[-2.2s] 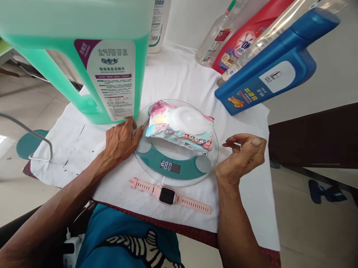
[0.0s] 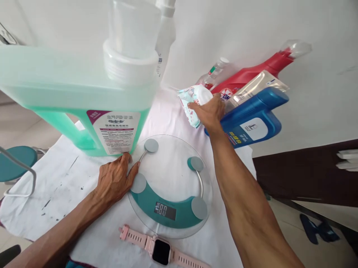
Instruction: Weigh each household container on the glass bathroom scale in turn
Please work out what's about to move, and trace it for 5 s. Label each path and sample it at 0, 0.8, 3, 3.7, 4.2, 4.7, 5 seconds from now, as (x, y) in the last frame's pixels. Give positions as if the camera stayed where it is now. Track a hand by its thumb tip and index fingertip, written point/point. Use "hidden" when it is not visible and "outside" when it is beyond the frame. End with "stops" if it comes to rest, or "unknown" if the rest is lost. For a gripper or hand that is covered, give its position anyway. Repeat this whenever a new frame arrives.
pack of wet wipes: (195, 103) (190, 109) stops
large translucent jug of green liquid: (95, 100) (112, 102) (240, 149) (244, 148) (244, 148) (228, 156) (236, 159)
right hand: (185, 104)/(203, 94) (108, 146)/(120, 98) (295, 180)/(246, 157) (262, 188)/(240, 180) (285, 206)/(245, 170) (236, 193)/(237, 159) (258, 187)/(251, 162)

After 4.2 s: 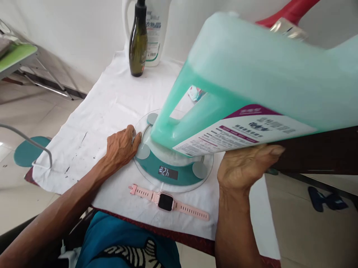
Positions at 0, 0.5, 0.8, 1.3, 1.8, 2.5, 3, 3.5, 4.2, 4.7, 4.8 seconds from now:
large translucent jug of green liquid: (241, 100) (224, 107) (234, 109) outside (307, 107) (288, 103) stops
dark olive pump bottle: (138, 43) (138, 43) (138, 43) (138, 43) (138, 43) (138, 43) (136, 53) (146, 48) (191, 113) (194, 112) (195, 112)
left hand: (136, 134)/(132, 138) (136, 132)/(131, 140) (136, 132)/(131, 140) (136, 133)/(131, 140) (134, 134)/(130, 140) (130, 130)/(130, 139) (126, 129)/(127, 138) (128, 129)/(127, 137) stops
right hand: (275, 144)/(242, 124) (226, 131)/(232, 107) (246, 122)/(245, 109) (336, 120)/outside (294, 108)/(322, 105) (162, 31)/(179, 26) (124, 21)/(134, 23) outside/(144, 10) (190, 81)/(189, 94) (237, 100)/(217, 88) (277, 105)/(229, 104)

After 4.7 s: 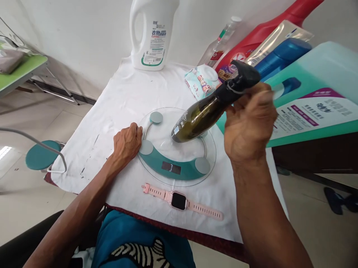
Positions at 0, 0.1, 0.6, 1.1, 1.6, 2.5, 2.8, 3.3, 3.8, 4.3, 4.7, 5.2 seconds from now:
dark olive pump bottle: (206, 112) (206, 111) (206, 111) (206, 111) (202, 113) (227, 88) (228, 87) (241, 72) (241, 72) (241, 72) (241, 72) hidden
white laundry detergent jug: (153, 31) (153, 31) (153, 31) (153, 31) (153, 31) (153, 31) (153, 31) (153, 31) (153, 29) (157, 36) (174, 41) (253, 65)
left hand: (138, 129)/(136, 136) (138, 129)/(136, 136) (138, 129)/(136, 136) (139, 129)/(136, 135) (139, 129)/(136, 136) (140, 130)/(138, 138) (141, 130)/(138, 137) (140, 131)/(141, 138) (141, 133)/(143, 139) (141, 133)/(142, 139) (141, 131)/(140, 138) (139, 130)/(137, 136)
right hand: (257, 98)/(233, 87) (296, 101)/(243, 102) (306, 130)/(257, 129) (286, 128)/(249, 130) (201, 97)/(213, 87) (233, 61)/(238, 63) (239, 61)/(269, 47) (154, 34)/(176, 17) (147, 21)/(159, 13) (148, 23)/(160, 16) (168, 18)/(181, 16) (248, 68)/(284, 37)

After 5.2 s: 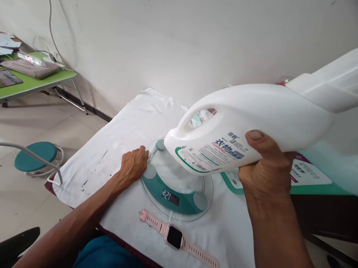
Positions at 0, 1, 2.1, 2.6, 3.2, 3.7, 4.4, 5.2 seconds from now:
white laundry detergent jug: (246, 127) (237, 139) (237, 139) (237, 139) (230, 147) (241, 123) (204, 98) (214, 100)
right hand: (243, 132)/(266, 120) (298, 190)/(244, 179) (263, 192)/(235, 196) (260, 190)/(233, 195) (212, 162)/(241, 140) (227, 126)/(250, 106) (199, 95)/(216, 92) (202, 108)/(232, 101)

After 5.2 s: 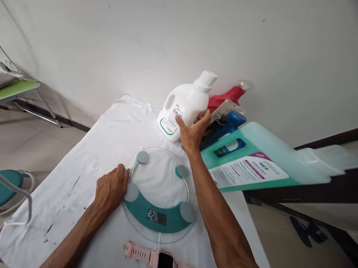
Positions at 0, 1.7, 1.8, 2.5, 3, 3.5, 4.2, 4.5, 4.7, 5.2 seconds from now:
large translucent jug of green liquid: (257, 160) (276, 189) (261, 180) (210, 158) (210, 147) (210, 147) (205, 160) (207, 162) (204, 139) (149, 92)
left hand: (125, 171)/(122, 179) (125, 170)/(122, 177) (125, 170)/(122, 177) (125, 170)/(122, 176) (125, 170)/(122, 176) (126, 170)/(123, 177) (190, 161)/(179, 150) (198, 165)/(170, 159) (202, 143)/(175, 144) (150, 88)/(135, 100)
right hand: (175, 117)/(200, 108) (282, 211)/(309, 188) (263, 200)/(285, 183) (212, 194)/(220, 168) (227, 185)/(213, 196) (218, 181)/(214, 198) (219, 180)/(209, 192) (217, 179)/(209, 192) (221, 180)/(206, 189) (223, 179)/(207, 190)

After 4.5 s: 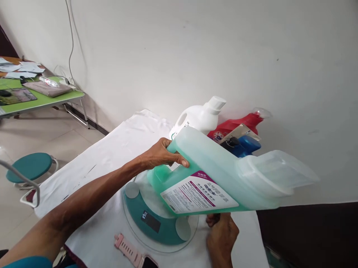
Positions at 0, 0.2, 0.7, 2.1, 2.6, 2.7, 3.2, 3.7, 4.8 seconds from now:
large translucent jug of green liquid: (210, 177) (208, 154) (165, 107) (175, 100) stops
white laundry detergent jug: (198, 119) (198, 119) (198, 119) (198, 119) (198, 126) (195, 126) (194, 111) (198, 152) (211, 158)
left hand: (192, 168)/(170, 161) (196, 149)/(176, 148) (166, 103)/(152, 111) (189, 99)/(180, 94) (196, 101)/(185, 109) (195, 111)/(179, 117) (189, 103)/(164, 115) (187, 150)/(154, 155) (139, 135)/(128, 149)
right hand: (222, 201)/(212, 215) (225, 202)/(209, 211) (228, 202)/(210, 212) (224, 199)/(209, 212) (224, 199)/(208, 210) stops

